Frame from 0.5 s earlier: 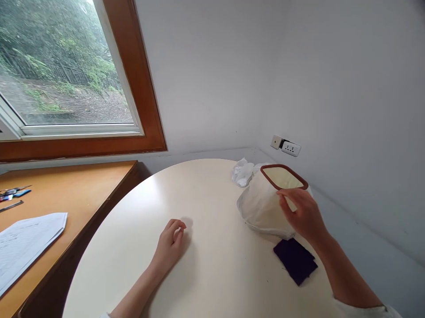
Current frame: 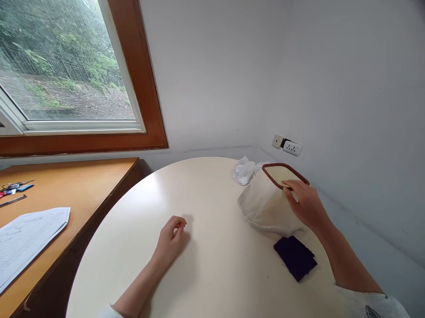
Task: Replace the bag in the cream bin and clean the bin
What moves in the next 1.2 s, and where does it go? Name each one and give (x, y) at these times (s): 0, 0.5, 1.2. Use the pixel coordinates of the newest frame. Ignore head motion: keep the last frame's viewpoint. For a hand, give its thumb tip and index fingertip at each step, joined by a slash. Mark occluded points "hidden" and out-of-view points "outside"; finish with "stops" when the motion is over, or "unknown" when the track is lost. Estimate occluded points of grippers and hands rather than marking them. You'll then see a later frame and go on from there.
cream bin with brown rim and white bag: (274, 198) (275, 199) (221, 220)
left hand: (181, 226)/(186, 227) (182, 226)/(187, 227) (196, 230)/(191, 212)
right hand: (287, 191)/(282, 184) (280, 194)/(279, 194) (223, 211)/(223, 214)

